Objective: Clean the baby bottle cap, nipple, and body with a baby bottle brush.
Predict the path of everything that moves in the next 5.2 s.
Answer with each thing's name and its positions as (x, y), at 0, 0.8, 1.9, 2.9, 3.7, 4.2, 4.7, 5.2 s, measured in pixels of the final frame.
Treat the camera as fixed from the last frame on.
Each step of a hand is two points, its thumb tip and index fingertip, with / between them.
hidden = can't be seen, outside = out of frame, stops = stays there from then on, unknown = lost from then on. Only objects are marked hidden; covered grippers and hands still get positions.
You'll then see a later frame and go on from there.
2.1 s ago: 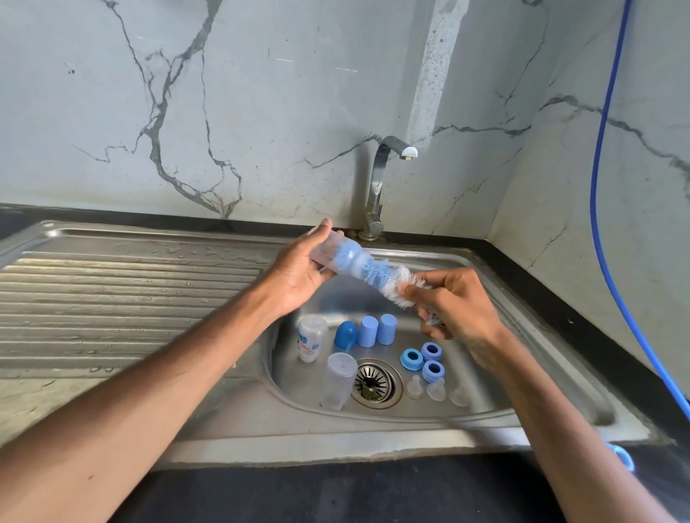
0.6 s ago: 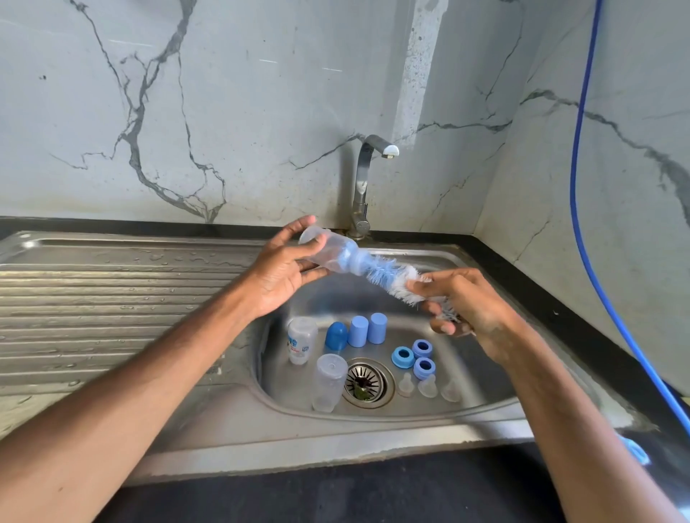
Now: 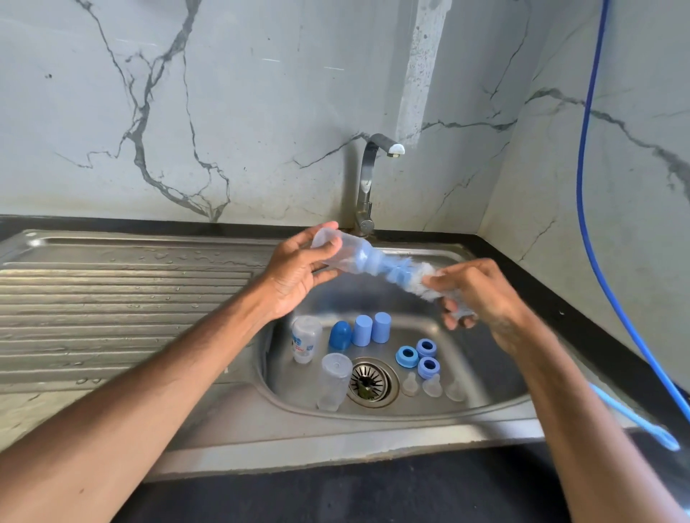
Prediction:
blue and white bottle brush: (419, 279) (396, 287) (414, 271) (423, 269) (418, 266) (356, 279) (393, 258) (374, 271)
plain clear baby bottle: (345, 251) (358, 263) (337, 267) (343, 268) (344, 268) (329, 254) (345, 268) (343, 259)
left hand: (341, 244)/(340, 227) (351, 251)/(350, 242) (347, 242)/(354, 261) (361, 283)/(353, 241) (349, 247)/(359, 258) (315, 239)/(344, 255) (336, 255)/(361, 260) (324, 243)/(349, 257)
right hand: (427, 280)/(430, 295) (403, 288)/(404, 303) (423, 273)/(426, 291) (431, 267)/(428, 283) (428, 264)/(423, 280) (367, 290)/(367, 290) (405, 264)/(402, 266) (387, 280)/(386, 282)

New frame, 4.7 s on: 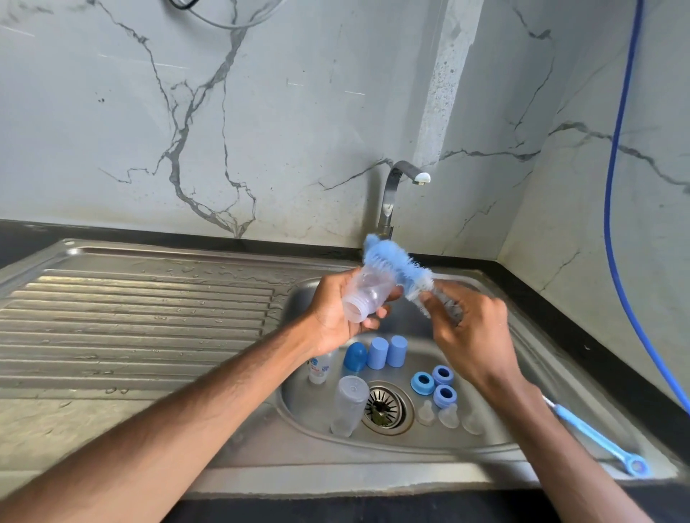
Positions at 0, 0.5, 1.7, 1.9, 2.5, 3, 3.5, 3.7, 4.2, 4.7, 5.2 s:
blue and white bottle brush: (418, 285) (399, 297) (404, 288) (385, 307) (390, 301) (390, 303) (398, 294) (403, 292) (401, 285) (388, 306) (420, 284)
plain clear baby bottle: (369, 291) (367, 282) (359, 293) (361, 285) (363, 284) (360, 293) (352, 282) (360, 297) (357, 300) (368, 305) (376, 302)
left hand: (360, 278)/(385, 284) (349, 266)/(372, 281) (350, 273)/(383, 283) (353, 259)/(383, 281) (350, 257)/(378, 280) (353, 258)/(379, 288) (351, 249)/(377, 279) (361, 270)/(385, 288) (364, 279)/(378, 290) (360, 262)/(384, 294) (404, 306)/(397, 295)
right hand: (431, 292)/(426, 293) (413, 307)/(410, 309) (416, 296)/(414, 291) (394, 316)/(387, 312) (399, 313)/(395, 307) (402, 309)/(395, 304) (408, 301)/(404, 291) (411, 304)/(405, 300) (412, 295)/(409, 292) (396, 312)/(389, 318) (427, 293)/(430, 297)

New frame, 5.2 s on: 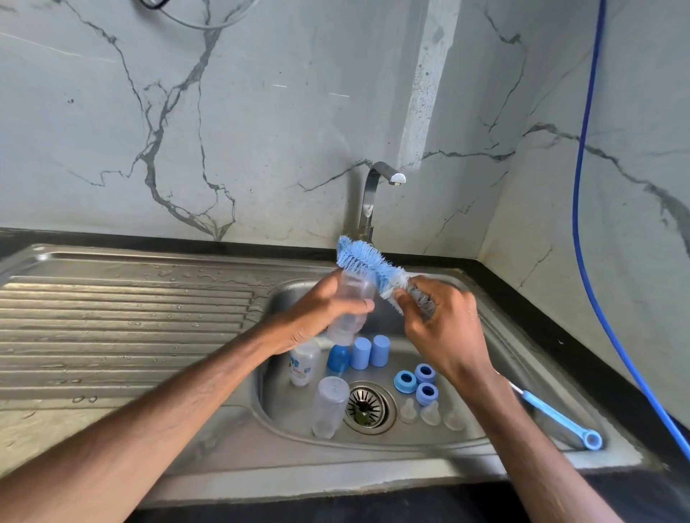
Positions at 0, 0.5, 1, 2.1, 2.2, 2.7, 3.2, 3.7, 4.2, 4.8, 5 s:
blue and white bottle brush: (395, 284) (394, 285) (392, 289) (392, 288) (394, 294) (392, 301) (390, 302) (387, 305) (380, 313) (375, 318) (375, 318)
plain clear baby bottle: (351, 302) (362, 301) (354, 295) (353, 301) (349, 306) (319, 340) (296, 377) (291, 389) stops
small printed baby bottle: (303, 363) (303, 363) (303, 363) (303, 363) (303, 363) (303, 363) (303, 363) (303, 363) (303, 363) (317, 361) (318, 361)
left hand: (379, 305)/(373, 295) (380, 326)/(371, 298) (375, 317)/(363, 288) (372, 316)/(362, 295) (376, 313)/(364, 297) (329, 355)/(328, 321) (298, 394)/(301, 345) (303, 408)/(298, 358) (289, 402)/(287, 362) (328, 348)/(306, 336) (321, 363)/(307, 336)
right hand: (401, 292)/(405, 297) (402, 293)/(411, 314) (396, 297)/(406, 317) (394, 297)/(400, 310) (398, 301)/(406, 316) (395, 306)/(398, 310) (394, 305)/(399, 317) (390, 307)/(394, 318) (384, 316)/(389, 323) (372, 321)/(382, 313) (370, 320)/(382, 316)

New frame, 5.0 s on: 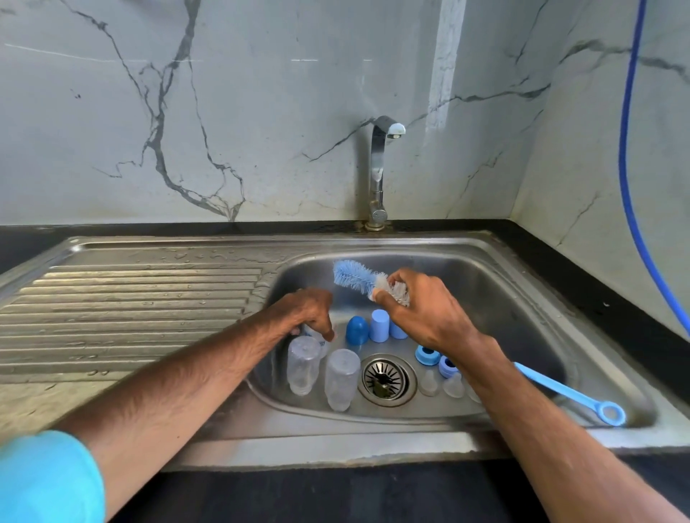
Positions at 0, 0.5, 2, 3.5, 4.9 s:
blue and white bottle brush: (382, 287) (385, 276) (397, 277) (370, 262) (375, 266)
small printed baby bottle: (316, 333) (328, 291) (333, 240) (305, 228) (314, 230)
left hand: (333, 336)/(320, 309) (345, 280)/(333, 275) (351, 230)/(355, 240) (315, 214)/(332, 227) (325, 216)/(338, 226)
right hand: (375, 289)/(391, 284) (398, 290)/(390, 276) (406, 278)/(410, 300) (372, 288)/(386, 256) (369, 292)/(385, 271)

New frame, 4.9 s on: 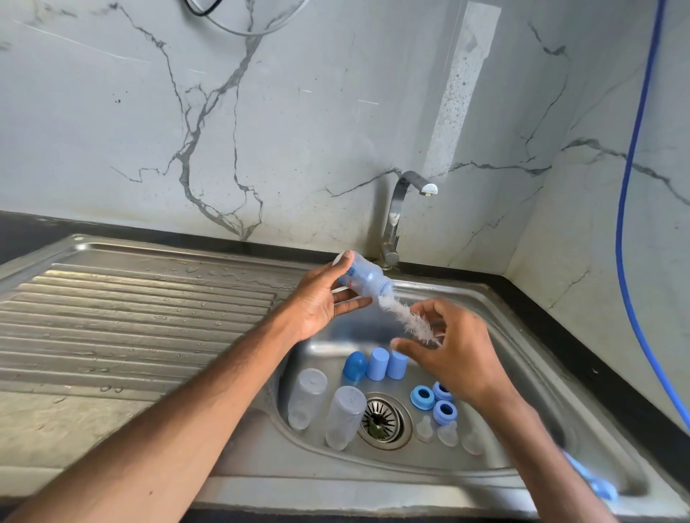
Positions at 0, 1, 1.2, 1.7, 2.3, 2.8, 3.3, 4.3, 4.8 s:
blue and white bottle brush: (401, 312) (416, 311) (424, 312) (416, 304) (438, 302) (426, 307) (418, 307) (401, 304) (394, 312)
small printed baby bottle: (363, 276) (381, 275) (369, 269) (358, 266) (371, 264) (390, 277) (348, 278) (360, 283) (364, 283)
left hand: (354, 256)/(360, 265) (374, 260)/(378, 261) (363, 258)/(366, 255) (348, 246)/(356, 261) (365, 253)/(360, 251) (391, 268)/(384, 272) (347, 263)/(355, 272) (359, 258)/(378, 282) (353, 265)/(375, 281)
right hand: (394, 336)/(410, 318) (431, 318)/(424, 333) (441, 324)/(438, 329) (434, 315)/(426, 320) (456, 307)/(452, 324) (442, 313)/(441, 332) (434, 313)/(431, 323) (418, 314)/(416, 316) (412, 323)/(411, 316)

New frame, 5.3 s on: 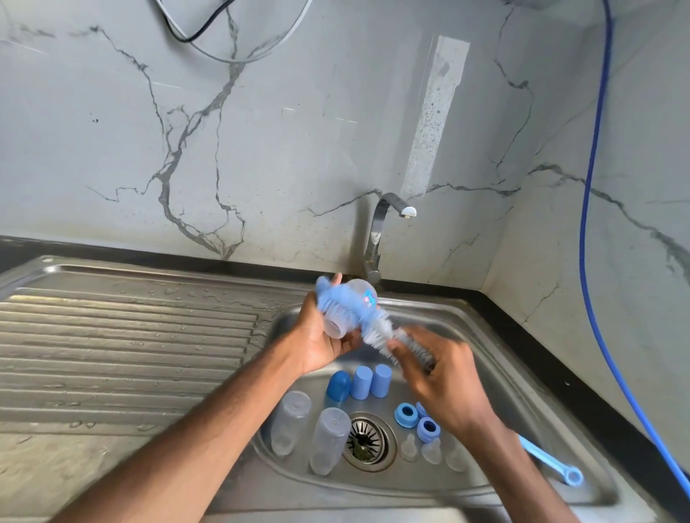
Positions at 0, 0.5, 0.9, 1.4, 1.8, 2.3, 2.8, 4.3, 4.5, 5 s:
blue and white bottle brush: (378, 330) (380, 325) (385, 322) (380, 321) (381, 322) (405, 308) (408, 316) (425, 319) (421, 321) (388, 359)
small printed baby bottle: (351, 306) (345, 301) (345, 306) (343, 302) (346, 308) (348, 311) (365, 321) (351, 316) (338, 317) (323, 359)
left hand: (340, 279)/(365, 302) (344, 274)/(360, 297) (333, 294)/(360, 305) (342, 274)/(363, 300) (332, 284)/(360, 308) (328, 262)/(374, 307) (388, 334)/(376, 321) (363, 307)/(357, 306) (354, 312)/(337, 302) (331, 373)/(322, 334)
right hand: (395, 341)/(396, 338) (397, 337)/(397, 336) (404, 333)/(404, 329) (399, 334)/(399, 325) (399, 335)/(398, 328) (421, 319)/(421, 317) (420, 323)/(422, 330) (439, 331)/(447, 348) (434, 331)/(443, 347) (399, 366)/(406, 374)

